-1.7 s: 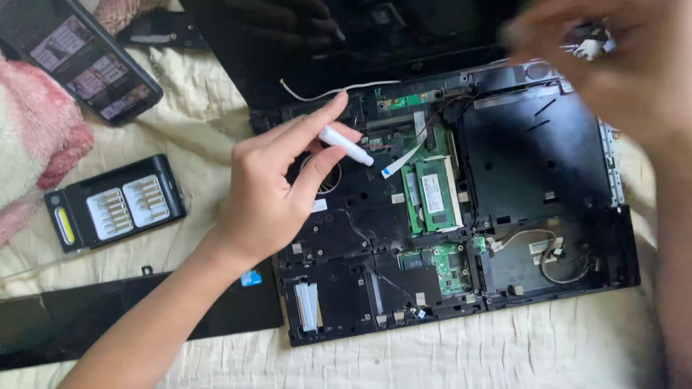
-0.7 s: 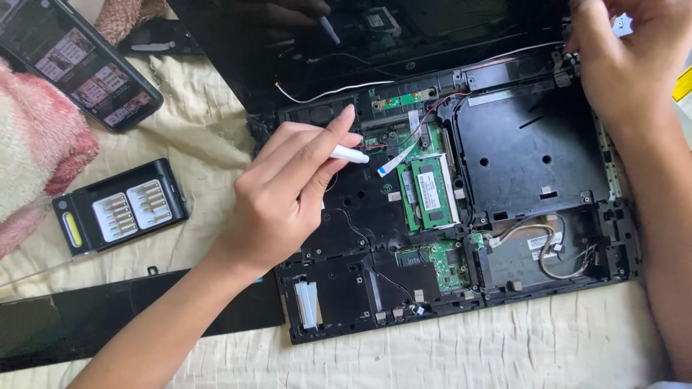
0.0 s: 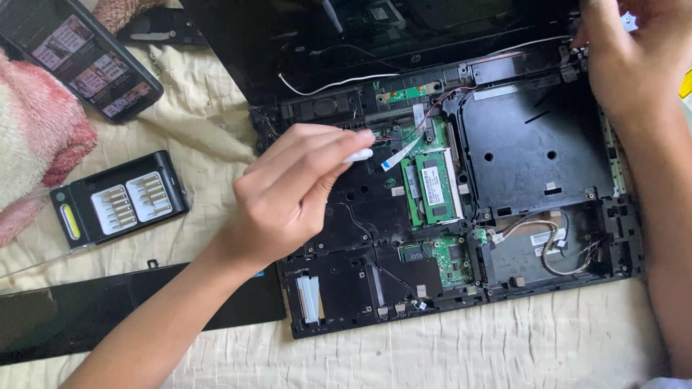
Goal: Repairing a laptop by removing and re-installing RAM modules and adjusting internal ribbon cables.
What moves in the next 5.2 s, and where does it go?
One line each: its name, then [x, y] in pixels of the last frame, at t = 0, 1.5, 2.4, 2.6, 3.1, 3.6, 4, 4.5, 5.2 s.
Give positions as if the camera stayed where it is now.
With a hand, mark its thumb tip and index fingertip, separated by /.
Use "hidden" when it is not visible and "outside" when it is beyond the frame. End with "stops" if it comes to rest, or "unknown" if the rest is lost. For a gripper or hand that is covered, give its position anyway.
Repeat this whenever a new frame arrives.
white precision screwdriver: [359, 156] [351, 156] [340, 164] [350, 169] [345, 157] [359, 176] [368, 190] [354, 176] [354, 162]
left hand: [347, 157]/[362, 136] [361, 163]/[340, 110] [365, 179]/[314, 123] [367, 179]/[329, 129] [353, 156]/[350, 128] [361, 158]/[385, 148] [374, 174]/[375, 159] [368, 175]/[363, 156] [373, 171]/[378, 138]
right hand: outside/[586, 43] outside/[587, 42] outside/[590, 35] outside/[584, 40] outside/[589, 41] outside/[590, 40] outside/[586, 39] outside/[588, 30] outside/[597, 7]

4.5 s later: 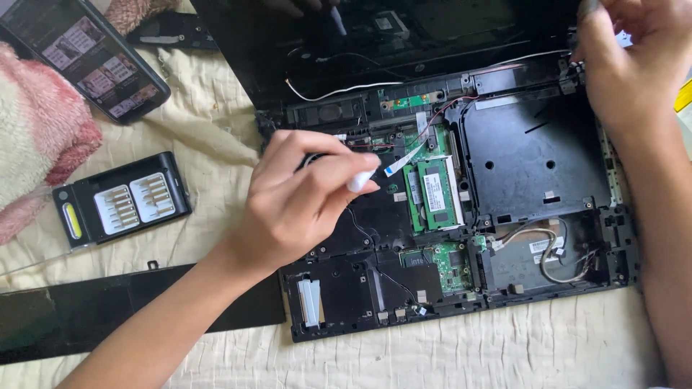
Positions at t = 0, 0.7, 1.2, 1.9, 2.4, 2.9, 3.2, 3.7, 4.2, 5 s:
white precision screwdriver: [360, 179] [360, 166] [378, 190] [389, 212] [379, 211] [360, 183] [359, 180] [379, 192] [380, 197] [380, 203]
left hand: [374, 179]/[370, 160] [378, 176]/[384, 143] [356, 165]/[401, 154] [396, 198]/[403, 189] [388, 194]/[395, 176] [382, 192]/[363, 153] [373, 179]/[369, 170] [375, 191]/[386, 174] [396, 199]/[397, 189] [405, 217]/[373, 204]
right hand: [589, 1]/[588, 44] [589, 4]/[596, 22] [587, 4]/[594, 21] [591, 6]/[584, 47] [590, 5]/[586, 49] [590, 7]/[582, 56] [588, 5]/[578, 58] [590, 7]/[584, 57] [589, 14]/[584, 59] [585, 28]/[580, 66]

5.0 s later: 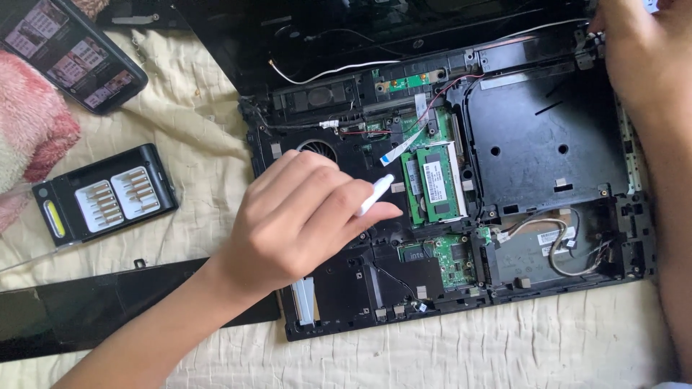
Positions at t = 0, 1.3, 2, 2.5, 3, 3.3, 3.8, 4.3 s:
white precision screwdriver: [374, 194] [363, 195] [411, 231] [416, 230] [407, 258] [409, 238] hidden hidden
left hand: [402, 209]/[366, 196] [375, 199]/[338, 214] [405, 230]/[418, 209] [404, 224]/[422, 210] [415, 243]/[426, 229] [408, 260]/[404, 249] [414, 245]/[410, 233] [389, 208]/[387, 177]
right hand: outside/[599, 34] [612, 22]/[605, 25] [607, 25]/[603, 34] outside/[599, 42] outside/[648, 27] [374, 329]/[431, 260] [382, 285]/[440, 265] [434, 232]/[473, 243]

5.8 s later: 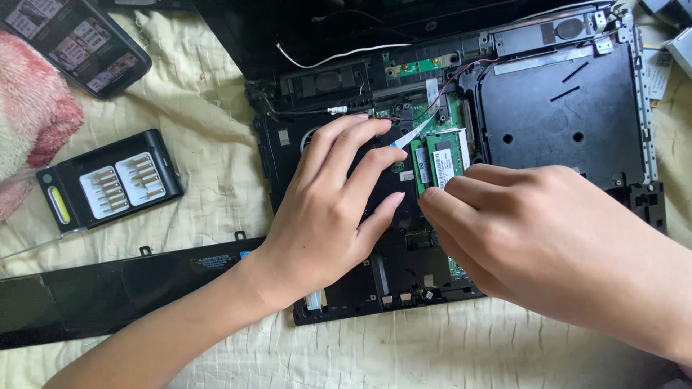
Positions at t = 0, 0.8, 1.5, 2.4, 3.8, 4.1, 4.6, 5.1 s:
right hand: [437, 221]/[469, 235] [462, 213]/[441, 216] [444, 206]/[457, 220] [444, 220]/[429, 204] [472, 210]/[456, 190] [467, 214]/[457, 197] [449, 221]/[482, 224] [471, 210]/[471, 220]

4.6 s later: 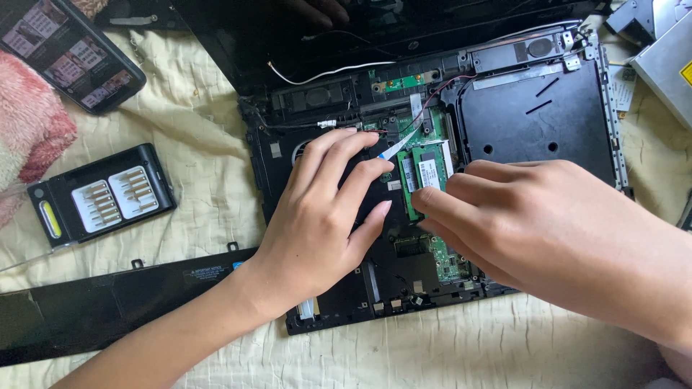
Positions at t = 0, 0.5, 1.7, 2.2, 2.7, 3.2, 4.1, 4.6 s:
right hand: [434, 227]/[464, 229] [453, 215]/[454, 225] [445, 227]/[477, 226] [464, 218]/[483, 234] [478, 213]/[480, 226] [436, 221]/[475, 219] [447, 230]/[461, 223] [457, 208]/[458, 193]

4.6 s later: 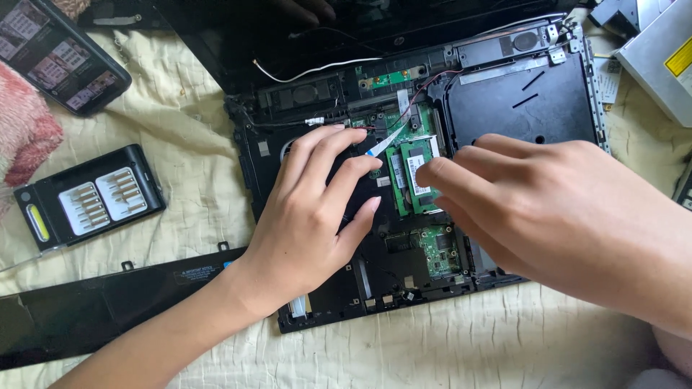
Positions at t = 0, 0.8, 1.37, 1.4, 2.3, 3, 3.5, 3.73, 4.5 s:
white precision screwdriver: hidden hidden hidden hidden hidden hidden [483, 125] [477, 180] [489, 173]
left hand: [379, 194]/[374, 164] [373, 193]/[385, 174] [375, 193]/[387, 171] [374, 193]/[387, 171] [370, 203]/[377, 179] [398, 226]/[390, 185] [382, 213]/[391, 179] [383, 210]/[393, 173] [390, 214]/[400, 152]
right hand: [445, 204]/[445, 189] [442, 194]/[434, 193] [462, 205]/[436, 199] [461, 205]/[431, 196] [423, 190]/[422, 172] [425, 196]/[415, 168] [443, 136]/[442, 138] [438, 187]/[443, 193] [452, 179]/[459, 195]

